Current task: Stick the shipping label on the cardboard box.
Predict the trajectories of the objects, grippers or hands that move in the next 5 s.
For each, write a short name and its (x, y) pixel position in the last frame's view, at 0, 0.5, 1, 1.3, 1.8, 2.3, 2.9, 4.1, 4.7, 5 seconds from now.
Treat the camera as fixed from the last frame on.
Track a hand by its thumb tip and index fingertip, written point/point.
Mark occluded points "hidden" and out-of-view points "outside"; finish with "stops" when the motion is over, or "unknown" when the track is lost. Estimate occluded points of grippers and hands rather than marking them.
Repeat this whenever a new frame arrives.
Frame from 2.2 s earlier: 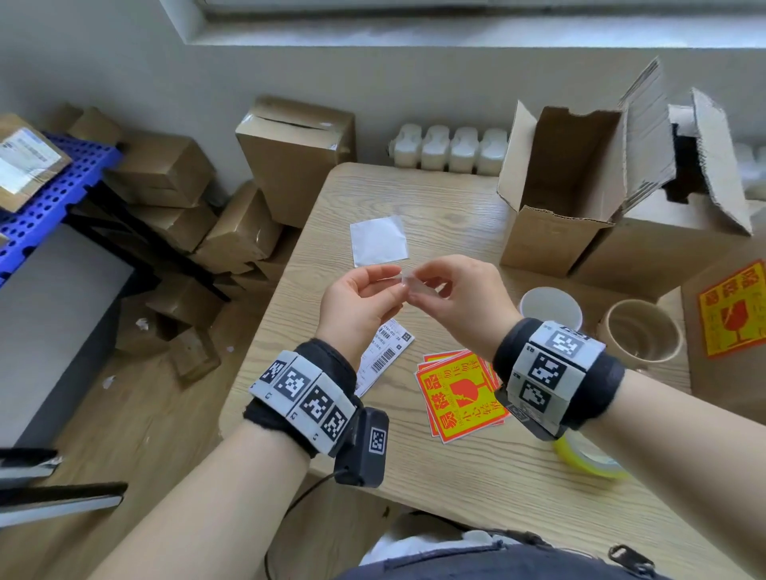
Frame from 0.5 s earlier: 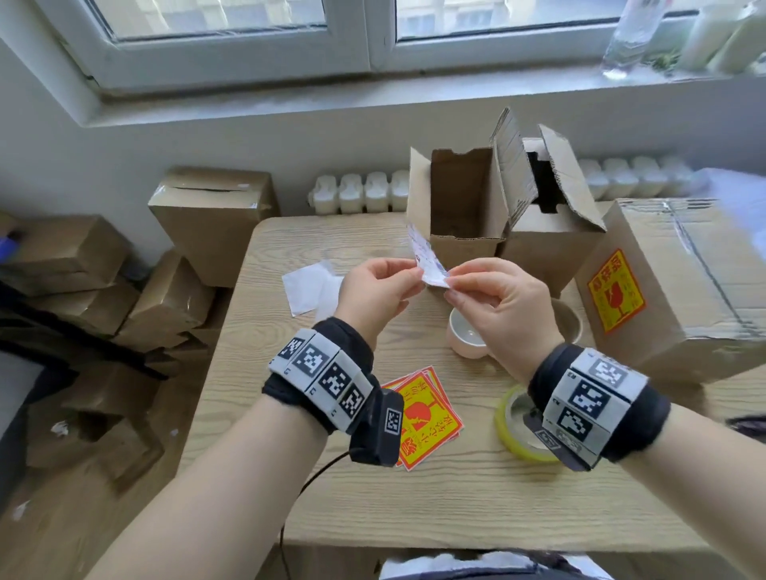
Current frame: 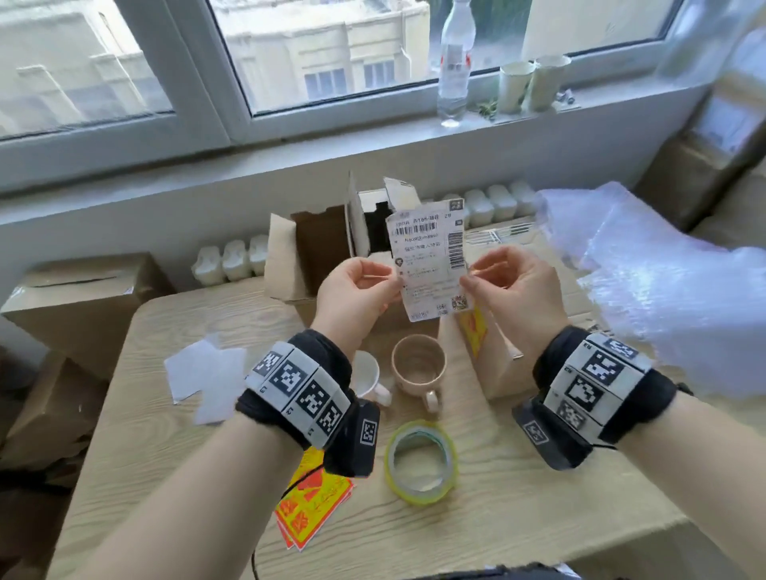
white shipping label: (430, 259) (561, 230) (534, 268) (528, 269) (530, 271) (529, 275) (527, 277) (523, 273) (523, 282) (523, 282)
sealed cardboard box: (509, 329) (509, 329) (521, 307) stops
left hand: (401, 276)/(393, 273) (527, 270)/(518, 256) (538, 317)/(507, 266) (504, 291)/(493, 254) (521, 278)/(500, 252) (528, 294)/(503, 262) (530, 308)/(508, 280) (524, 298)/(506, 273) (515, 277)/(498, 246) (505, 270)/(496, 243)
right hand: (460, 276)/(472, 267) (588, 248)/(596, 237) (563, 279)/(558, 271) (554, 280)/(550, 273) (551, 283)/(548, 277) (551, 282)/(547, 278) (549, 283)/(545, 279) (538, 288)/(521, 271) (528, 271)/(502, 251) (516, 271)/(498, 247)

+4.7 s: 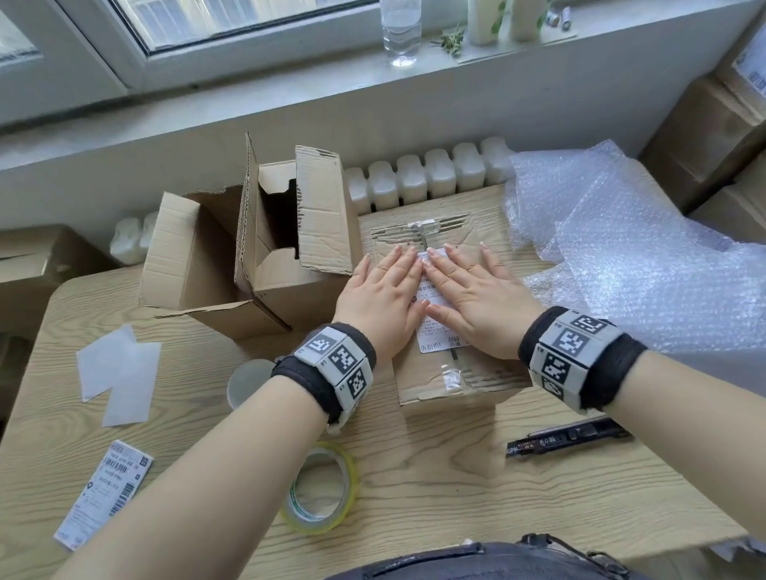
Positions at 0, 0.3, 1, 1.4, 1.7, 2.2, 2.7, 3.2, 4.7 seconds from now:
white shipping label: (432, 299) (432, 299) (432, 299) (432, 299) (432, 299) (432, 299) (432, 299) (432, 299) (480, 175)
sealed cardboard box: (445, 313) (445, 313) (445, 313) (445, 313) (445, 313) (445, 313) (445, 313) (445, 313) (474, 207)
left hand: (430, 294)/(420, 249) (421, 283)/(418, 243) (419, 300)/(400, 255) (428, 356)/(420, 307) (432, 356)/(422, 307) (439, 376)/(430, 325) (430, 294)/(421, 253) (417, 302)/(395, 257) (494, 245)/(436, 184)
right hand: (424, 304)/(422, 256) (416, 298)/(420, 249) (459, 340)/(439, 286) (442, 359)/(431, 301) (452, 395)/(444, 333) (467, 389)/(448, 315) (424, 299)/(426, 255) (449, 307)/(462, 252) (497, 211)/(508, 171)

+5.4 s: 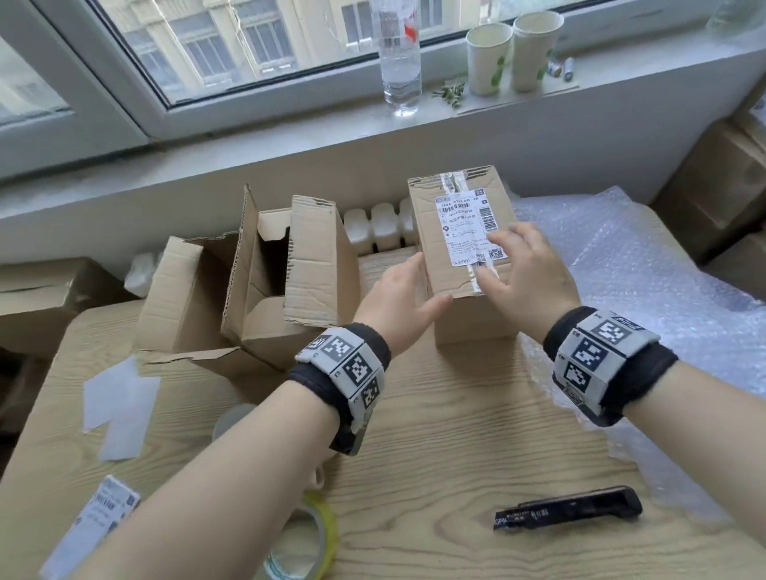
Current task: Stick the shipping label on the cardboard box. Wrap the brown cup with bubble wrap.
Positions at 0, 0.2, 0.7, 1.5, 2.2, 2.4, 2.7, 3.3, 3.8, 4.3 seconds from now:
bubble wrap sheet: (688, 335) (688, 335) (688, 335) (688, 335) (661, 352) (639, 350) (552, 331) (410, 419) (399, 476) (409, 459)
left hand: (449, 293)/(428, 249) (394, 316)/(390, 291) (299, 434)/(312, 422) (583, 425)/(589, 413) (640, 358)/(636, 347) (616, 342)/(612, 330) (491, 331)/(509, 316) (321, 458)/(312, 440) (324, 500)/(320, 482) (318, 466)/(307, 489)
right hand: (479, 266)/(490, 232) (446, 294)/(442, 275) (367, 419)/(365, 419) (680, 459)/(666, 445) (730, 416)/(744, 401) (705, 409)/(751, 369) (667, 361)/(652, 356) (466, 394)/(471, 415) (377, 535)/(378, 472) (400, 514)/(399, 453)

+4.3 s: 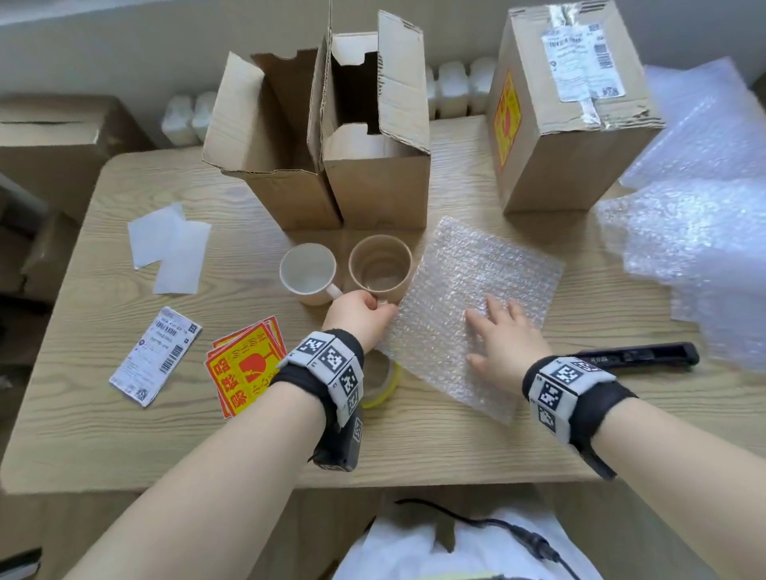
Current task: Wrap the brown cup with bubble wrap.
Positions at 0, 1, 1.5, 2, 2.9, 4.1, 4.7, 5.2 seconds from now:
brown cup: (382, 268) (475, 294) (475, 295) (479, 296) (478, 304) (481, 309) (537, 307) (537, 307)
bubble wrap sheet: (469, 313) (453, 339) (450, 341) (450, 341) (458, 344) (457, 347) (475, 344) (461, 355)
left hand: (391, 300)/(380, 319) (454, 326)/(443, 339) (450, 328)/(444, 338) (459, 324)/(448, 335) (428, 320)/(437, 308) (447, 336)/(427, 314) (548, 283)/(531, 261) (693, 283)/(670, 268)
right hand: (465, 350)/(465, 303) (521, 295)/(555, 275) (509, 268)/(508, 291) (495, 279)/(492, 263) (499, 290)/(502, 277) (494, 294)/(508, 290) (582, 268)/(581, 277) (748, 284)/(735, 269)

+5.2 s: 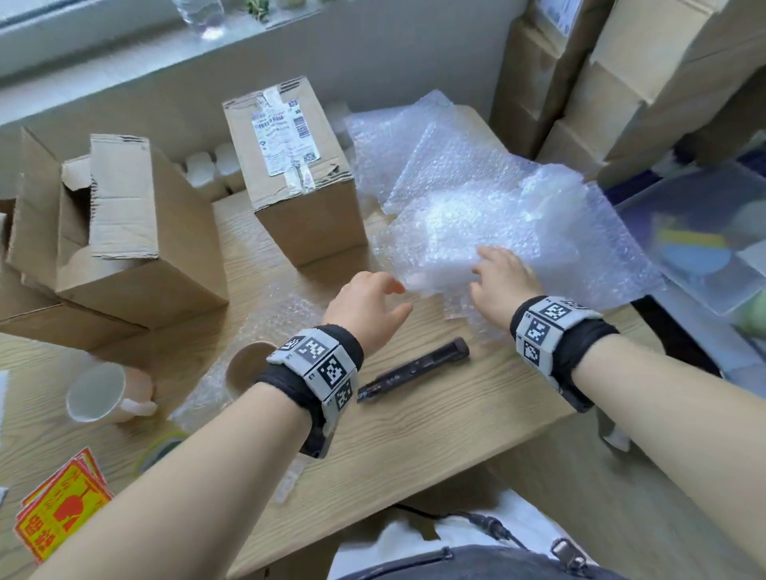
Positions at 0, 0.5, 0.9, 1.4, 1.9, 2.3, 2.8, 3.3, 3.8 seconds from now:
bubble wrap sheet: (461, 233) (449, 257) (405, 281) (402, 290) (386, 304) (357, 296) (356, 297) (315, 280) (287, 300)
crumpled bubble wrap piece: (553, 197) (522, 204) (443, 210) (433, 218) (393, 247) (385, 252) (385, 253) (356, 294) (375, 252)
left hand: (411, 299)/(402, 288) (444, 236)/(395, 225) (359, 280)/(386, 259) (370, 280)/(380, 281) (328, 307)/(359, 328) (296, 302)/(323, 317) (266, 300)/(290, 311) (278, 287)/(247, 280) (253, 288)/(225, 273)
right hand: (472, 279)/(471, 264) (485, 245)/(461, 230) (475, 282)/(461, 235) (469, 224)/(470, 199) (400, 252)/(436, 216) (380, 280)/(394, 271) (364, 288)/(368, 299) (356, 300)/(354, 287) (359, 243)/(379, 235)

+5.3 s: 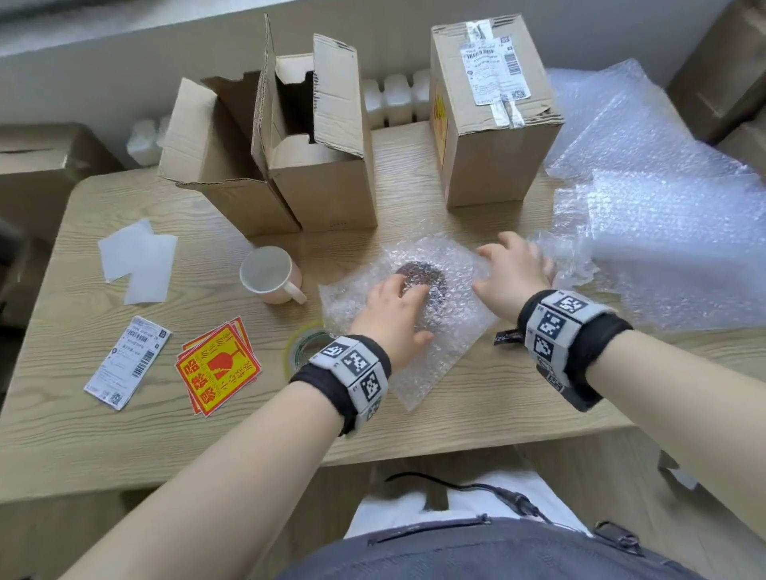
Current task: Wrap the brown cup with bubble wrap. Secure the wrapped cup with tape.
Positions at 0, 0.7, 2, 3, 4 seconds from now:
bubble wrap sheet: (419, 293) (436, 284) (396, 292) (360, 311) (360, 311)
yellow tape roll: (310, 350) (310, 350) (310, 350) (249, 354) (292, 347)
left hand: (430, 331)/(426, 287) (422, 326)/(406, 252) (317, 315)/(299, 285) (264, 384)/(246, 382) (308, 303)/(301, 279)
right hand: (477, 275)/(478, 245) (477, 289)/(496, 262) (374, 313)/(381, 262) (273, 334)/(280, 299) (296, 286)/(300, 288)

